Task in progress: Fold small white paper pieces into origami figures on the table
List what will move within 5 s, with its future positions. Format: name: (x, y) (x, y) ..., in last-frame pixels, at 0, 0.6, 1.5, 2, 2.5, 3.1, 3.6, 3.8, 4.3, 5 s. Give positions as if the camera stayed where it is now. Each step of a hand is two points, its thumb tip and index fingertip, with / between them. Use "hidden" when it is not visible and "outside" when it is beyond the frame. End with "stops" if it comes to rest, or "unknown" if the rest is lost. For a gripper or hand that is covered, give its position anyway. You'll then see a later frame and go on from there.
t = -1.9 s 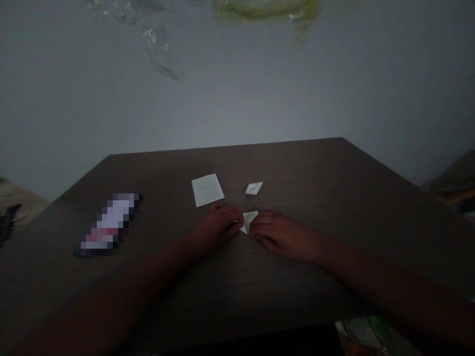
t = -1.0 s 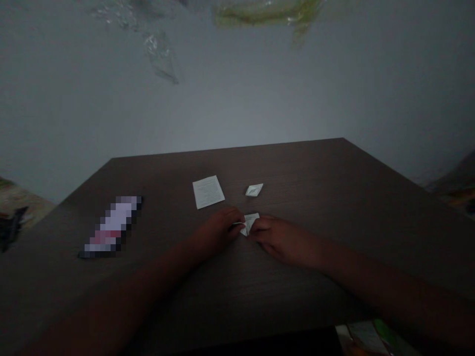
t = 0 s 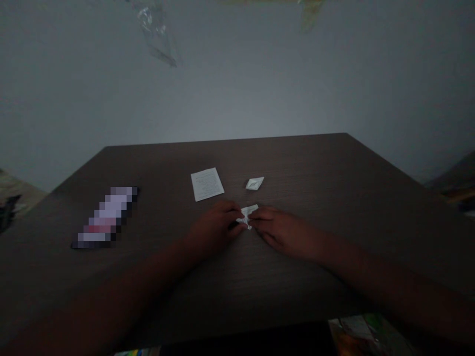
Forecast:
right hand: (258, 232)/(243, 231) (258, 233)/(246, 237) (256, 236)/(245, 237) (257, 233)/(246, 235) (262, 231)/(243, 232) (261, 235)/(246, 237) (260, 239)/(247, 238) (258, 240)/(246, 240) (258, 241)/(244, 239) (255, 243)/(243, 240)

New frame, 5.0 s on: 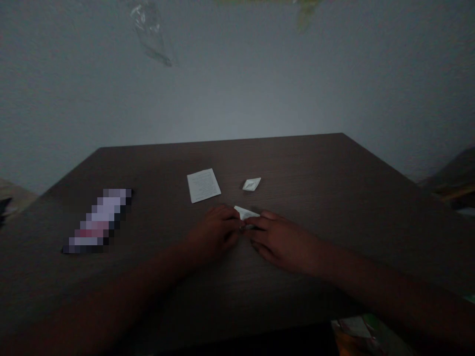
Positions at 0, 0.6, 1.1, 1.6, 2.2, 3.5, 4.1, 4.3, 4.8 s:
white paper folded into a triangle: (244, 217) (246, 236) (248, 233) (248, 234) (246, 223) (239, 218) (252, 225) stops
left hand: (234, 230)/(244, 230) (233, 230)/(245, 233) (241, 240)/(249, 232) (240, 230)/(246, 233) (238, 222)/(241, 223) (226, 221)/(239, 214) (240, 234)/(250, 232) stops
right hand: (253, 245)/(240, 241) (255, 236)/(245, 235) (255, 243)/(247, 238) (253, 236)/(247, 236) (252, 220)/(246, 219) (252, 230)/(241, 222) (252, 217)/(247, 221) (254, 220)/(247, 216) (252, 238)/(244, 214)

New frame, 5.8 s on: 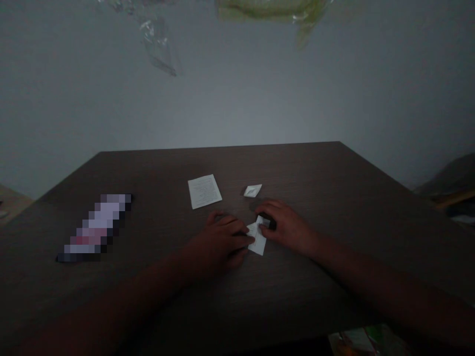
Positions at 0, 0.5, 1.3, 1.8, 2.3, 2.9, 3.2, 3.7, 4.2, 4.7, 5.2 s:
white paper folded into a triangle: (257, 234) (257, 233) (249, 237) (249, 230) (252, 210) (242, 222) (245, 227) (247, 232) (246, 231) (246, 231) (242, 229)
left hand: (240, 250)/(254, 246) (241, 250)/(252, 245) (238, 242)/(247, 226) (236, 237)/(247, 216) (234, 228)/(242, 209) (235, 234)/(242, 224) (236, 235)/(242, 227) (238, 244)/(247, 228) (238, 240)/(245, 240) (238, 234)/(238, 238) (234, 228)/(241, 225)
right hand: (259, 227)/(252, 216) (262, 212)/(259, 210) (258, 230)/(257, 230) (257, 225)/(259, 225) (255, 222)/(250, 221) (244, 243)/(236, 232) (245, 241)/(237, 227) (251, 242)/(244, 229) (252, 239)/(250, 240) (257, 226)/(258, 227) (249, 254)/(235, 238)

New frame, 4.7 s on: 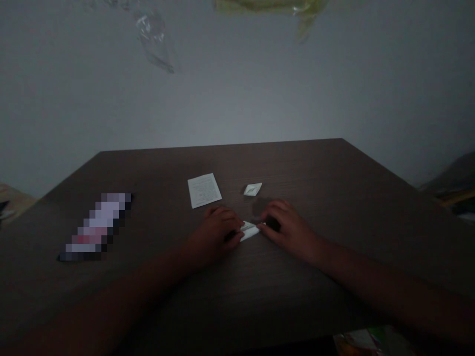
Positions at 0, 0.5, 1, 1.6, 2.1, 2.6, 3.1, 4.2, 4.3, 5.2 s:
left hand: (239, 233)/(239, 237) (235, 227)/(242, 224) (235, 228)/(243, 225) (231, 229)/(243, 227) (230, 229)/(243, 227) (231, 231)/(244, 228) (226, 234)/(240, 237) (230, 253)/(252, 257) (229, 253)/(252, 256) (226, 258)/(248, 262)
right hand: (258, 225)/(259, 226) (250, 253)/(236, 237) (246, 265)/(236, 238) (244, 265)/(234, 239) (244, 266)/(234, 239) (244, 266)/(233, 239) (245, 264)/(234, 240) (253, 237)/(245, 234) (252, 240)/(245, 234) (251, 237)/(247, 226)

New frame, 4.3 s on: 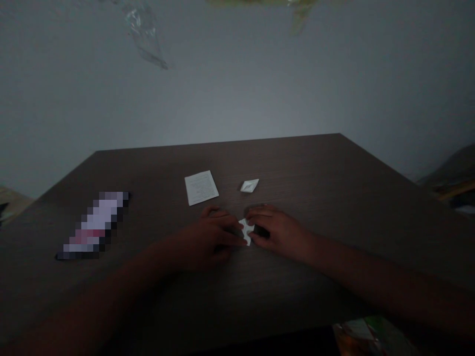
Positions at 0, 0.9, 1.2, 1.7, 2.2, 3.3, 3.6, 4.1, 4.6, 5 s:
left hand: (227, 250)/(249, 252) (224, 254)/(246, 258) (229, 252)/(249, 249) (229, 252)/(250, 252) (230, 250)/(251, 249) (233, 254)/(252, 249) (235, 254)/(250, 251) (241, 242)/(252, 227) (245, 235)/(249, 235) (245, 232)/(246, 237)
right hand: (249, 236)/(242, 231) (248, 233)/(245, 223) (249, 231)/(247, 210) (250, 227)/(255, 197) (250, 218)/(258, 194) (255, 226)/(252, 209) (261, 210)/(261, 199) (252, 233)/(250, 227) (252, 225)/(253, 227) (252, 223)/(254, 226)

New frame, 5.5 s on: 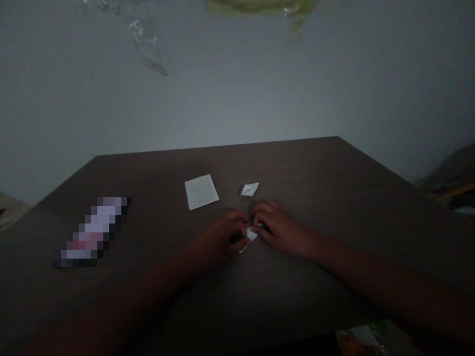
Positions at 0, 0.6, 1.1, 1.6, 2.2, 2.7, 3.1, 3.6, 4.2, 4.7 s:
left hand: (245, 239)/(245, 241) (246, 242)/(250, 244) (244, 241)/(252, 243) (244, 245)/(251, 242) (244, 250)/(251, 234) (246, 251)/(254, 228) (244, 254)/(257, 232) (246, 255)/(252, 235) (246, 251)/(255, 241) (247, 244)/(250, 235)
right hand: (253, 228)/(254, 229) (253, 229)/(254, 220) (258, 227)/(258, 220) (261, 217)/(260, 215) (253, 240)/(252, 236) (253, 223)/(258, 218) (259, 216)/(260, 214) (259, 245)/(249, 236) (259, 240)/(257, 237) (256, 236)/(254, 239)

